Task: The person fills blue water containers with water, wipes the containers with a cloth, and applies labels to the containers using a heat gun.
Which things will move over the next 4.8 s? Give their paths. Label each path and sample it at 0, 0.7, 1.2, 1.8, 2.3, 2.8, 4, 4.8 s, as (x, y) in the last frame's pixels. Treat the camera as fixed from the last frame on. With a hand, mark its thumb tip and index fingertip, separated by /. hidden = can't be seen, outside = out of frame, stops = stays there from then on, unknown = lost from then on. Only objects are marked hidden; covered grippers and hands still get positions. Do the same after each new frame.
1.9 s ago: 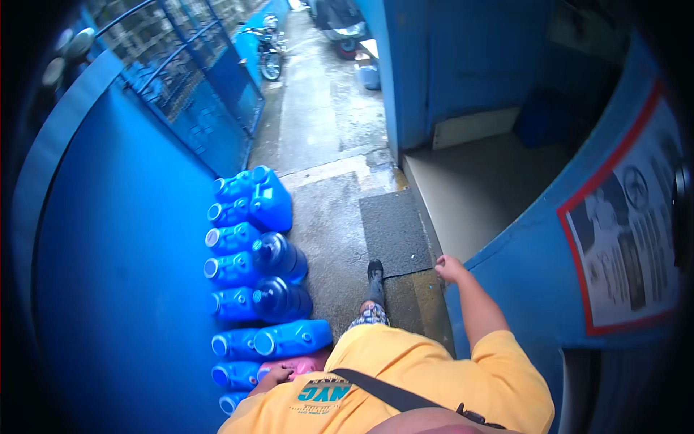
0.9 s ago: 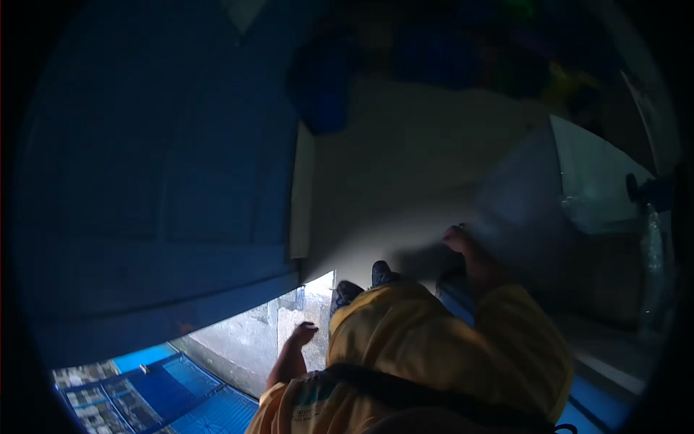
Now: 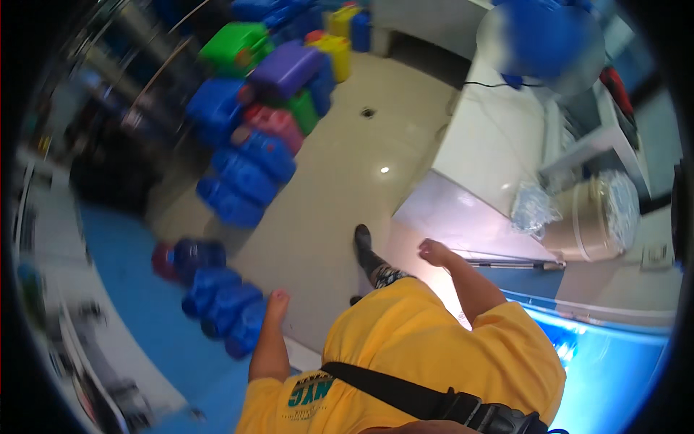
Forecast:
gray cloth: hidden (632, 131) (632, 131) (632, 131) (632, 131) (632, 131) hidden (526, 10)
left hand: (291, 292)/(287, 290) (270, 180)/(268, 183) (332, 70)/(332, 70) (370, 58)/(369, 60) (409, 41)/(409, 44) (442, 39)/(439, 42) outside (559, 4)/(564, 7)
right hand: (422, 255)/(422, 248) (410, 65)/(411, 60) (518, 42)/(524, 45) (570, 88)/(566, 96) (578, 61)/(578, 70) (604, 86)/(619, 96) unknown

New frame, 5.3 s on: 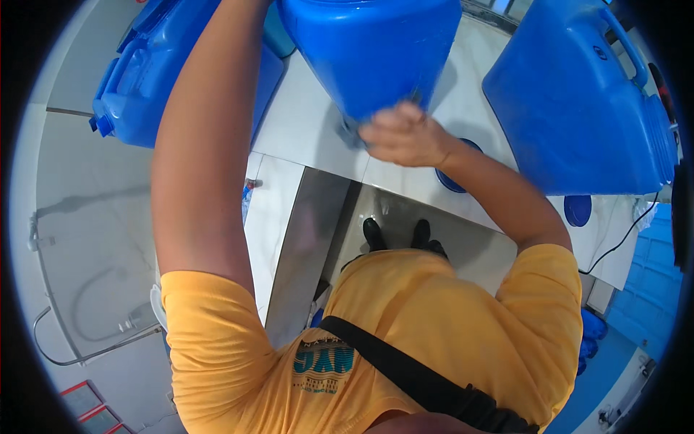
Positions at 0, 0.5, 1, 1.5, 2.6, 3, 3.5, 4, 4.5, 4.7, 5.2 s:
gray cloth: (354, 130) (403, 125) (436, 66) (444, 1) (433, 34) outside outside outside (421, 30) (284, 68) outside
left hand: outside outside outside outside outside outside outside outside outside (293, 218)/(226, 111) outside
right hand: (382, 141)/(382, 143) (414, 136)/(411, 137) (441, 61)/(435, 47) outside (433, 62)/(444, 36) outside outside outside (410, 55)/(408, 32) (314, 105)/(297, 88) (439, 30)/outside

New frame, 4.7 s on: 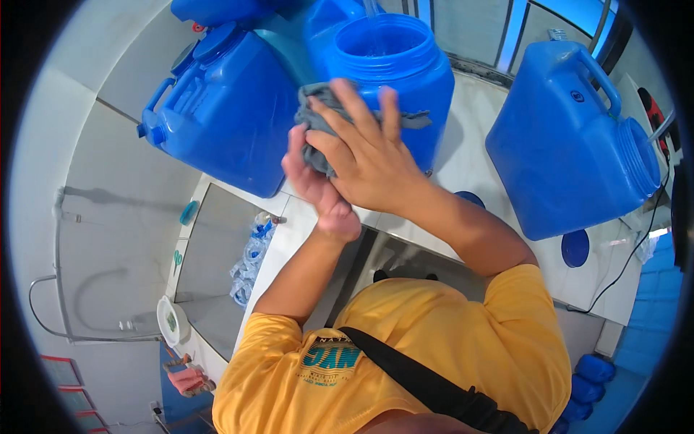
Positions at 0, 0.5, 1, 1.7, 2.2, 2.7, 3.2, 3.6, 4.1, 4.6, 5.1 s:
gray cloth: (322, 122) (327, 33) (322, 68) (366, 167) (385, 180) (407, 198) (440, 34) (449, 124) (454, 103) (458, 79) (462, 53)
round dark blue lid: (468, 202) (468, 202) (468, 202) (468, 202) (468, 202) (468, 202) (468, 202) (458, 213) (453, 229) (318, 240) (347, 194)
left hand: (321, 231)/(282, 146) (315, 23)/(303, 23) (330, 76)/(327, 61) (361, 159)/(360, 149) (328, 103)/(341, 99) (407, 203)/(398, 185) (389, 180)/(345, 152) (459, 232)/(461, 199) (455, 252)/(454, 208) (328, 250)/(319, 216) (359, 213)/(342, 173)
right hand: (343, 153)/(332, 138) (438, 97)/(454, 69) (436, 106)/(461, 71) (445, 105)/(470, 75) (437, 108)/(467, 74) (438, 197)/(425, 181) (423, 27)/(413, 17) (441, 109)/(433, 105) (415, 84)/(416, 81) (432, 99)/(432, 96) (453, 42)/(448, 41)

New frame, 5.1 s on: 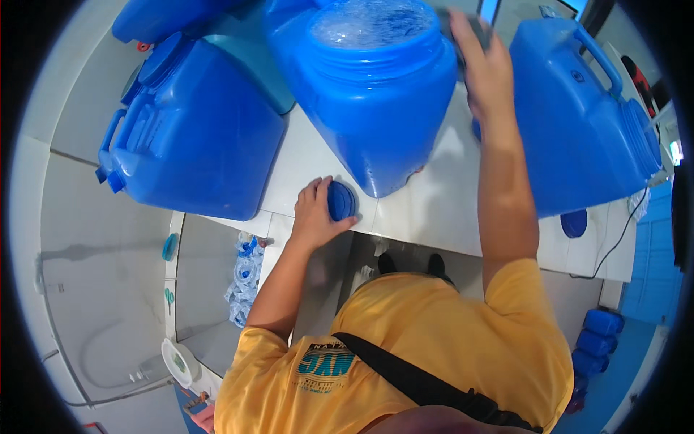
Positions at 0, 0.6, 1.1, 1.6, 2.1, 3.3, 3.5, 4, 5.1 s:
gray cloth: (464, 38) (479, 67) (456, 178) (645, 312) (657, 265) hidden hidden hidden (668, 144)
round dark blue lid: (338, 202) (335, 194) (336, 194) (336, 194) (322, 195) (381, 258) (305, 229) (371, 20) (337, 16)
left hand: (354, 220)/(329, 179) (354, 220)/(326, 171) (434, 233)/(427, 177) (482, 287)/(501, 220) (327, 220)/(289, 183) (382, 290)/(357, 217) (328, 277)/(287, 186) (421, 45)/outside outside
right hand: (455, 26)/(445, 24) (456, 75)/(469, 55) (445, 183)/(450, 167) (637, 284)/(639, 286) (649, 261)/(661, 265) (472, 265)/(460, 231) (453, 238)/(446, 207) (510, 246)/(508, 219) (595, 137)/(597, 133)

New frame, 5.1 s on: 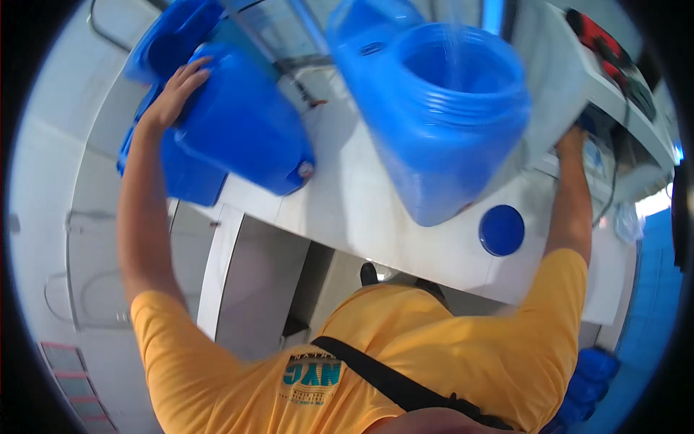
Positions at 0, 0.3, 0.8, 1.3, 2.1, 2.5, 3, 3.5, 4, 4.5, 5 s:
white printed seal label: hidden hidden hidden hidden hidden hidden hidden hidden (391, 197) (262, 179) (207, 179)
left hand: (202, 71)/(209, 58) (219, 57)/(206, 58) (221, 164)/(215, 112) (315, 251)/(319, 246) (290, 245)/(295, 240) (299, 246)/(304, 238) (315, 249)/(317, 240) (338, 270)/(340, 254) (389, 232)/(389, 218) (264, 180)/(260, 181) (201, 170)/(196, 169)
right hand: (557, 128)/(562, 123) (582, 125)/(585, 122) (477, 281)/(482, 261) (321, 268)/(330, 262) (324, 237)/(331, 239) (387, 254)/(388, 254) (561, 132)/(562, 127) (578, 129)/(580, 125) (396, 216)/(407, 198) (262, 168)/(271, 172) (208, 167)/(219, 173)

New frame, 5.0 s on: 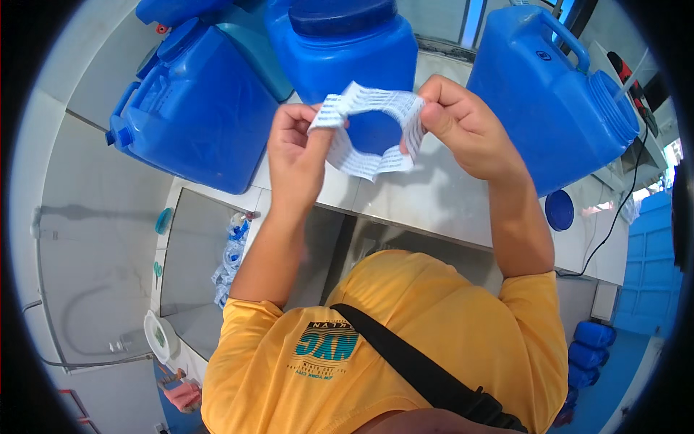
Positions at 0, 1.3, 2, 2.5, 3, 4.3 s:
red and black heat gun: (628, 81) (628, 81) (623, 78) (627, 69) hidden (520, 166)
white printed seal label: (369, 130) (360, 7) (324, 27) (329, 28) (339, 30) (338, 29)
left hand: (329, 119)/(319, 116) outside (361, 23)/outside (376, 13)/outside (366, 36)/outside outside
right hand: (423, 109)/(417, 124) (402, 20)/outside (630, 79)/(636, 88) (630, 79)/(630, 81) unknown

